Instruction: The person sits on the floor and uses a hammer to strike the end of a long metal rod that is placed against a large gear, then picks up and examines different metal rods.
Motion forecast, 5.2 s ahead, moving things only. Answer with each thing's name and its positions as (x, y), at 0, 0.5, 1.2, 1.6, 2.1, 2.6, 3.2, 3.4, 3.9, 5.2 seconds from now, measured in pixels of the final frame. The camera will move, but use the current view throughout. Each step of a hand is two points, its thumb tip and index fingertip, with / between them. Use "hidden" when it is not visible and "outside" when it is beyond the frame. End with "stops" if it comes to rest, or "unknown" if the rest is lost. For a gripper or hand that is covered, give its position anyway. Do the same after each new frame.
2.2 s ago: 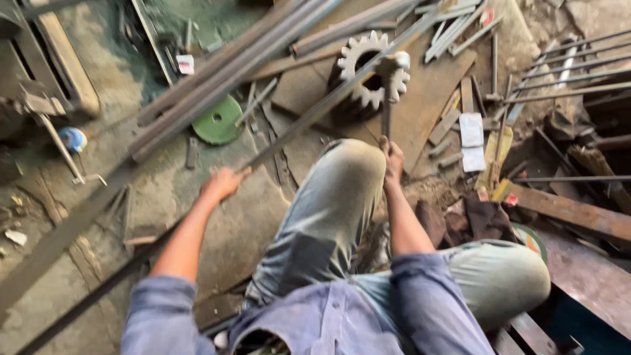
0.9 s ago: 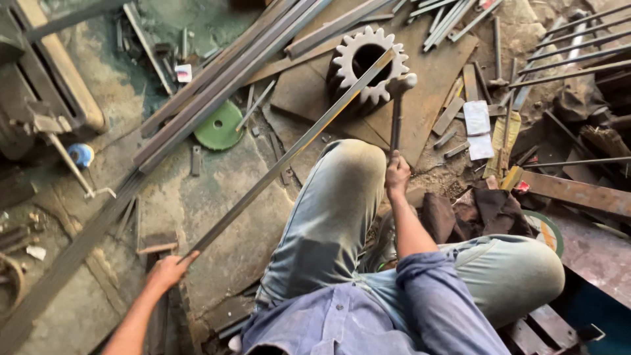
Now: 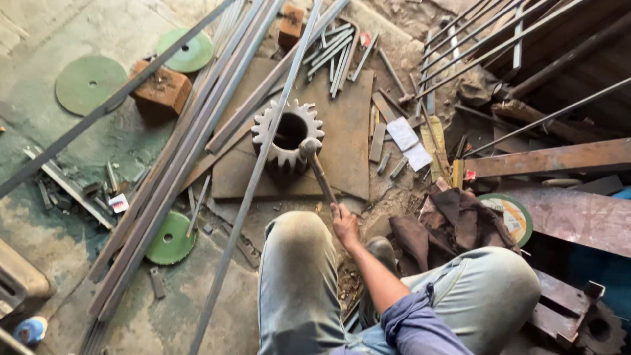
hammer: (320, 176) (323, 181) (323, 183) (331, 188) (343, 189) (329, 173) (336, 167) (337, 167) (336, 163) (335, 175)
long grey angle iron: (268, 143) (275, 122) (299, 81) (288, 96) (303, 122) (430, 144) (461, 140) (465, 143) (298, 103) (268, 141)
left hand: (215, 308)/(196, 309) (206, 331)/(190, 337) (275, 220)/(259, 203) (248, 220)/(234, 208) (276, 248)/(286, 252) (445, 240)/(491, 191) (468, 211)/(499, 217) (469, 212)/(489, 223) (272, 231)/(264, 232) (250, 193)/(252, 215)
right hand: (333, 206)/(335, 207) (334, 208)/(336, 214) (333, 210)/(335, 219) (331, 215)/(343, 210) (358, 210)/(356, 194) (331, 186)/(337, 180) (342, 174)/(346, 167) (345, 174)/(347, 168) (341, 174)/(346, 167) (340, 184)/(350, 172)

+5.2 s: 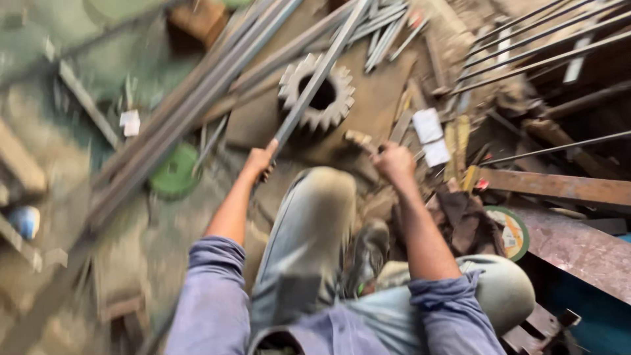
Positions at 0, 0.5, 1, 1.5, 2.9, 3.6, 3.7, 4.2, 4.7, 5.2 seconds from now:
hammer: (368, 146) (362, 149) (391, 139) (432, 124) (367, 157) (368, 158) (372, 157) (378, 150) (385, 142) (379, 138)
long grey angle iron: (308, 94) (215, 222) (182, 255) (179, 265) (346, 52) (330, 80) (335, 77) (349, 59) (428, 62) (571, 75)
left hand: (276, 141)/(272, 164) (202, 244)/(193, 265) (171, 276)/(155, 292) (149, 315)/(140, 318) (263, 195)/(253, 177) (246, 232)/(237, 210) (256, 216)/(249, 196) (284, 170)/(281, 176) (369, 191)/(388, 142) (554, 155)/(572, 90)
right hand: (371, 157)/(383, 147) (359, 172)/(350, 172) (379, 166)/(373, 161) (451, 113)/(446, 105) (371, 177)/(375, 172) (371, 180)/(368, 180) (373, 179)/(369, 180) (386, 177)/(382, 159) (383, 150)/(386, 145) (385, 150)/(386, 145)

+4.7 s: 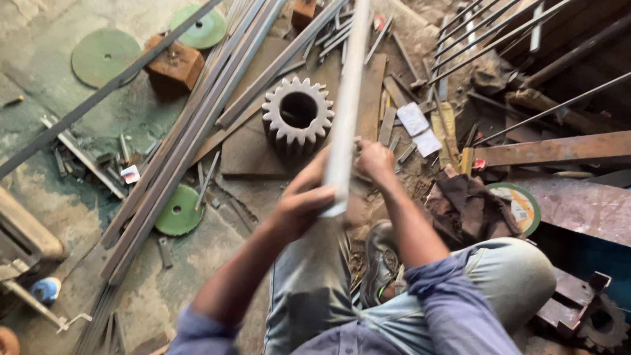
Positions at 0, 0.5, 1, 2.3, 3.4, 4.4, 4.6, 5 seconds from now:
hammer: (359, 146) (351, 144) (352, 142) (348, 166) (364, 112) (369, 159) (366, 155) (363, 153)
long grey angle iron: (353, 69) (456, 59) (466, 54) (284, 139) (283, 141) (291, 103) (293, 101) (296, 99)
left hand: (328, 194)/(343, 146) (449, 126)/(464, 66) (455, 98)/(455, 44) (266, 218)/(261, 228) (244, 233)/(238, 243) (212, 226)/(199, 222) (210, 224)/(197, 219) (216, 227)/(204, 227)
right hand: (359, 155)/(361, 149) (358, 154)/(359, 149) (361, 152)/(360, 151) (343, 188)/(339, 189) (356, 154)/(356, 158) (378, 171)/(376, 156) (373, 162)/(372, 150) (360, 151)/(371, 141)

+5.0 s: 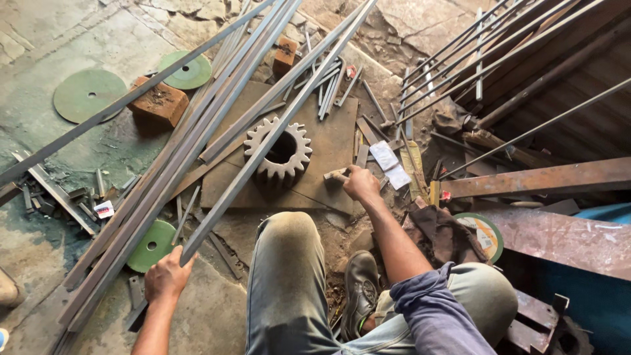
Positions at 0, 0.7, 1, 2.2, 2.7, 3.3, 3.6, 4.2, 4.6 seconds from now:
long grey angle iron: (278, 128) (284, 107) (287, 84) (273, 70) (276, 75) (225, 114) stops
long grey metal bar: (158, 78) (158, 78) (158, 78) (158, 78) (158, 78) (158, 78) (158, 78) (158, 78) (145, 166)
left hand: (195, 255)/(182, 255) (197, 224)/(188, 222) (215, 173)/(203, 161) (235, 141)/(225, 127) (218, 158)/(204, 149) (210, 133)/(195, 136) (143, 156)/(140, 165) (143, 275)/(122, 264) (122, 271)/(107, 265)
right hand: (339, 176)/(350, 167) (336, 177)/(357, 167) (340, 174)/(361, 162) (353, 173)/(353, 162) (352, 171)/(352, 160) (350, 169)/(351, 154) (349, 168)/(347, 155) (348, 171)/(345, 160) (347, 178)/(343, 169)

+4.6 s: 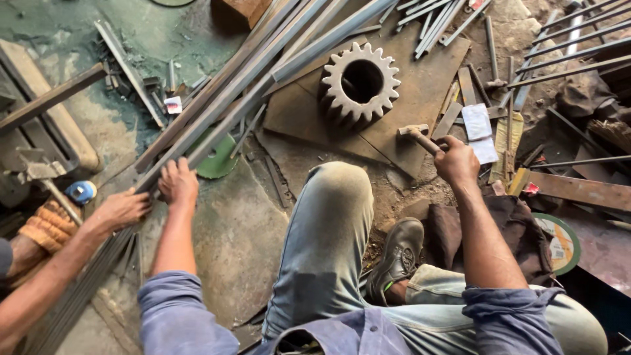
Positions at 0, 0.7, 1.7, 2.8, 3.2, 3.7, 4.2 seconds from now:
long grey metal bar: (242, 84) (336, 89) (394, 60) (387, 68) (328, 106) (341, 97) (348, 94)
left hand: (197, 172)/(186, 163) (264, 214)/(252, 197) (346, 143)/(346, 140) (353, 150)/(343, 147) (254, 226)/(240, 214) (305, 170)/(292, 159) (337, 127)/(325, 122)
right hand: (440, 153)/(439, 141) (437, 153)/(439, 140) (445, 154)/(445, 144) (444, 158)/(446, 148) (438, 161)/(441, 152) (436, 167)/(438, 158) (439, 172)/(441, 164)

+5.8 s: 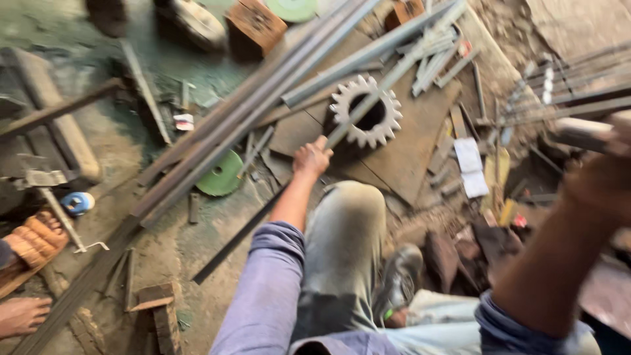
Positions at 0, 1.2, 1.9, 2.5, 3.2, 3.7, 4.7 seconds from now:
hammer: (592, 133) (579, 120) (420, 137) (395, 168) (417, 133) (438, 99) (408, 138)
long grey metal bar: (345, 126) (343, 129) (339, 133) (339, 130) (322, 151) (311, 164) (311, 169)
left hand: (331, 150)/(321, 144) (329, 151)/(323, 141) (328, 151)/(321, 142) (327, 150)/(320, 140) (302, 180)/(296, 168) (289, 195)/(281, 183) (259, 233)/(248, 224)
right hand: (609, 163)/(575, 152) outside/(612, 137) (411, 170)/(408, 178) (403, 199)/(397, 209) (591, 92)/(580, 85) (428, 136)/(422, 137) (400, 175)/(398, 180)

